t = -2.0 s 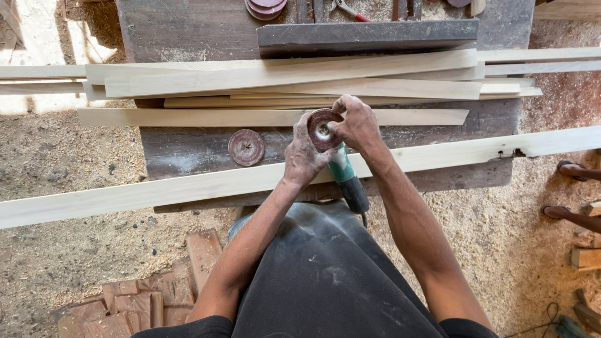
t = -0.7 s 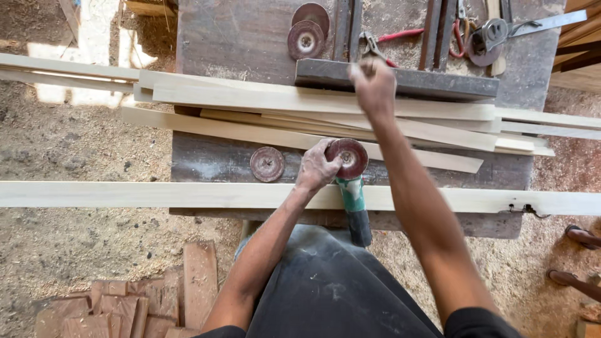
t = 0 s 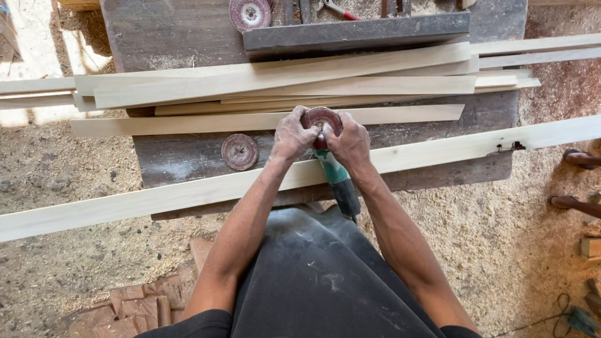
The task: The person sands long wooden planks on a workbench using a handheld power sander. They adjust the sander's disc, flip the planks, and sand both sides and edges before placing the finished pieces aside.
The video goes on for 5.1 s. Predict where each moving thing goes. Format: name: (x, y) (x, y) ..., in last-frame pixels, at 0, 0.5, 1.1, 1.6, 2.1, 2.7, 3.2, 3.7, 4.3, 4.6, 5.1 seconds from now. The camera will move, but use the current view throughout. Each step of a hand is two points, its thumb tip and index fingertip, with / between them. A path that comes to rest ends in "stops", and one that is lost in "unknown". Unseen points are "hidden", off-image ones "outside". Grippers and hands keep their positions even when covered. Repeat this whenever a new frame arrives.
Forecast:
green and black angle grinder sander: (333, 169) (338, 166) (336, 156) (325, 167) (311, 159) (296, 165) (285, 171) (286, 168) (289, 175) (284, 169) (278, 164)
left hand: (319, 125)/(313, 114) (315, 127)/(313, 113) (316, 119)/(312, 102) (245, 156)/(225, 132) (272, 156)/(254, 129) (265, 149)/(261, 135) (267, 143)/(259, 129) (257, 130)/(249, 118) (259, 131)/(250, 117) (245, 133)/(239, 120) (250, 131)/(246, 121)
right hand: (328, 126)/(334, 116) (326, 126)/(335, 103) (327, 121)/(336, 103) (348, 151)/(362, 145) (307, 184)/(322, 159) (296, 178)/(294, 164) (286, 148)/(293, 130) (268, 130)/(275, 114) (265, 128)/(273, 109) (271, 142)/(288, 120) (282, 184)/(294, 163)

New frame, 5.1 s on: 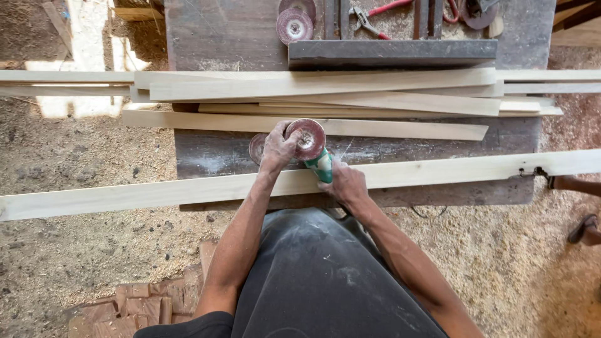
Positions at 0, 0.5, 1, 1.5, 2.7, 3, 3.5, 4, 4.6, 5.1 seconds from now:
green and black angle grinder sander: (320, 164) (327, 157) (343, 158) (332, 154) (335, 156) (339, 157) (343, 156) (345, 153) (343, 153) (343, 159)
worn reddish-brown sanding disc: (260, 148) (260, 148) (273, 151) (278, 184) (282, 133) (282, 132) (286, 133) (287, 130) (290, 128) (291, 136)
left hand: (299, 130)/(295, 122) (296, 142)/(286, 130) (285, 156)/(264, 134) (275, 188)/(273, 180) (284, 135)/(278, 115) (286, 135)/(281, 113) (289, 133)/(279, 120) (290, 129)/(283, 119) (292, 131)/(281, 122) (293, 134)/(286, 120)
right hand: (320, 185)/(334, 166) (330, 180)/(342, 152) (367, 165)/(373, 179) (296, 182)/(296, 168) (298, 133)/(310, 119) (298, 132)/(307, 124) (300, 132)/(306, 110) (302, 131)/(312, 112) stops

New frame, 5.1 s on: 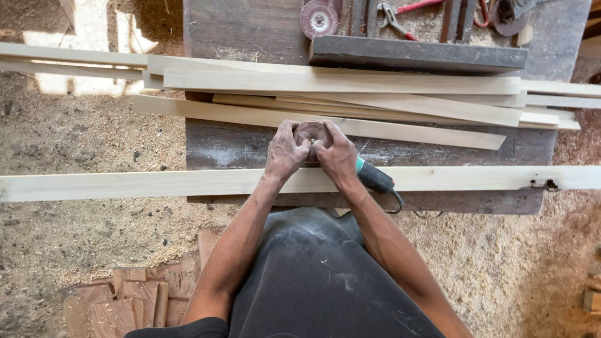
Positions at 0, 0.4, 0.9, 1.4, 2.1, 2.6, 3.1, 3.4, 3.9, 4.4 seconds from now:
green and black angle grinder sander: (358, 165) (341, 158) (334, 161) (349, 164) (370, 175) (379, 168) (380, 174) (377, 170) (375, 168) (370, 167)
worn reddish-brown sanding disc: (312, 142) (312, 141) (313, 140) (317, 140) (335, 151) (343, 149) (343, 157) (341, 154) (337, 155) (338, 151)
left hand: (308, 137)/(301, 122) (306, 140)/(301, 126) (308, 135)/(304, 119) (299, 137)/(298, 123) (362, 155)/(342, 134) (368, 153)/(337, 134) (370, 152)/(346, 133) (365, 147)/(337, 130) (364, 148)/(344, 134) (361, 148)/(324, 131)
right hand: (317, 139)/(327, 117) (345, 127)/(353, 133) (322, 141)/(318, 133) (320, 137)/(316, 138) (344, 142)/(346, 111) (347, 138)/(326, 129) (347, 134)/(336, 128) (348, 140)/(328, 134) (338, 137)/(319, 135) (340, 135)/(328, 126)

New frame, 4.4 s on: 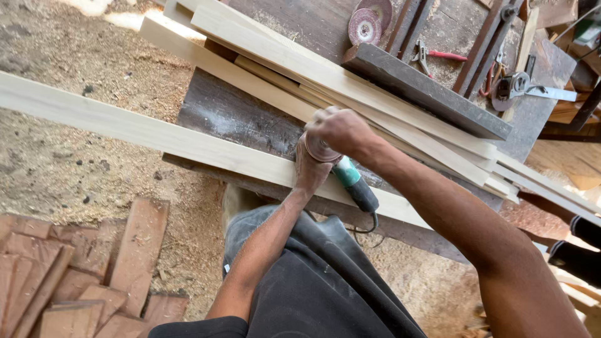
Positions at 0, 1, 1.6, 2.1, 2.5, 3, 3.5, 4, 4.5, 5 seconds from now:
green and black angle grinder sander: (346, 171) (342, 175) (339, 173) (336, 169) (336, 170) (332, 166) (322, 175) (308, 169) (311, 156) (298, 176)
worn reddish-brown sanding disc: (322, 146) (320, 142) (318, 139) (313, 135) (315, 142) (313, 139) (304, 139) (301, 134) (298, 129) (286, 149)
long pale wooden plank with a dark knot hole: (284, 173) (284, 173) (284, 173) (284, 173) (284, 173) (284, 173) (284, 173) (284, 173) (284, 173) (259, 187)
left hand: (344, 151)/(316, 123) (342, 154)/(325, 133) (338, 156)/(309, 128) (337, 149)/(313, 121) (335, 150)/(311, 125) (334, 148)/(312, 121) (323, 155)/(306, 130) (308, 151)/(288, 123) (298, 158)/(289, 124) (211, 188)/(222, 160)
right hand: (327, 134)/(319, 121) (326, 127)/(334, 126) (315, 129)/(336, 124) (311, 123)/(330, 121) (308, 130)/(309, 120) (308, 121)/(305, 116) (294, 120)/(314, 125) (271, 120)/(284, 123) (306, 147)/(322, 138) (298, 184)/(307, 181)

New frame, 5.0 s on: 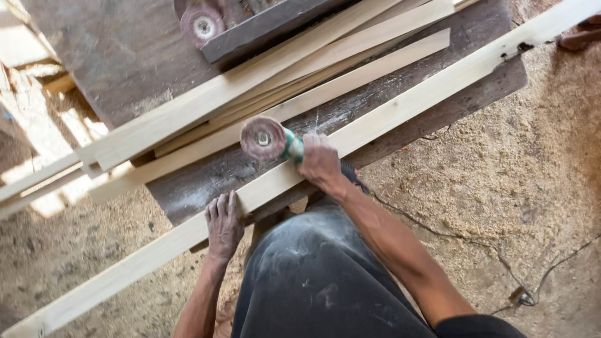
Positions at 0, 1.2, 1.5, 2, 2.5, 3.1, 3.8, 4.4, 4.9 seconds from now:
green and black angle grinder sander: (293, 148) (391, 187) (390, 199) (331, 199) (235, 205) (193, 238) (229, 210) (208, 220) (262, 190)
worn reddish-brown sanding disc: (262, 138) (422, 166) (425, 157) (311, 162) (202, 183) (176, 221) (208, 187) (191, 199) (247, 169)
long pale wooden plank with a dark knot hole: (277, 181) (312, 125) (312, 125) (312, 125) (312, 125) (312, 125) (300, 140) (302, 127) (305, 133)
left hand: (246, 214)/(231, 191) (378, 244)/(360, 214) (388, 248)/(371, 225) (345, 245)/(321, 227) (265, 258)/(267, 240) (193, 248)/(211, 237) (125, 236)/(107, 227) (128, 229)/(122, 219) (120, 236)/(111, 226)
right hand: (299, 155)/(305, 144) (374, 198)/(388, 179) (420, 197)/(381, 181) (338, 194)/(324, 186) (226, 231)/(242, 192) (189, 254)/(202, 223) (224, 227)/(239, 196) (212, 237)/(221, 205) (259, 207)/(278, 177)

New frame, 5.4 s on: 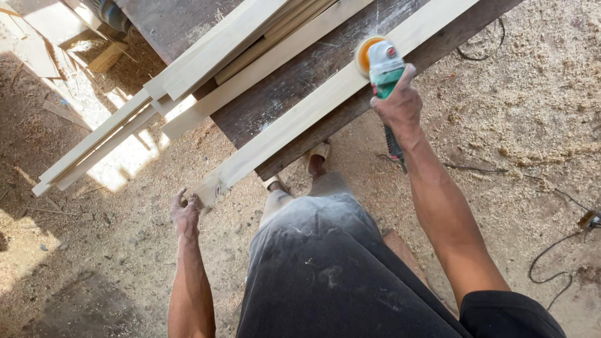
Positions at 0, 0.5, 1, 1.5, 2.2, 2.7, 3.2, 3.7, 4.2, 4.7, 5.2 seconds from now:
green and black angle grinder sander: (387, 78) (332, 116) (298, 159) (320, 145) (309, 119) (305, 130) (382, 70) (428, 40) (338, 96) (406, 62) (338, 106)
worn reddish-brown sanding disc: (373, 54) (320, 97) (287, 140) (309, 128) (296, 102) (295, 112) (369, 52) (416, 19) (330, 77) (395, 45) (331, 90)
long pale wooden plank with a dark knot hole: (338, 88) (345, 83) (345, 85) (350, 87) (335, 85) (336, 87) (330, 88) (338, 85) (346, 75) (334, 90) (333, 90)
left hand: (195, 197)/(184, 189) (254, 168)/(233, 154) (240, 173)/(231, 164) (211, 192)/(201, 183) (242, 182)/(219, 158) (247, 177)/(224, 152) (239, 183)/(218, 158) (254, 178)/(229, 153) (299, 131)/(285, 103) (301, 131)/(289, 104) (274, 159)/(261, 133)
right hand: (380, 99)/(405, 66) (331, 138)/(351, 107) (304, 176)/(314, 142) (321, 163)/(338, 130) (310, 142)/(327, 109) (314, 147)/(322, 115) (380, 91)/(403, 56) (419, 61)/(450, 25) (343, 119)/(356, 82) (402, 77)/(427, 52) (342, 128)/(357, 96)

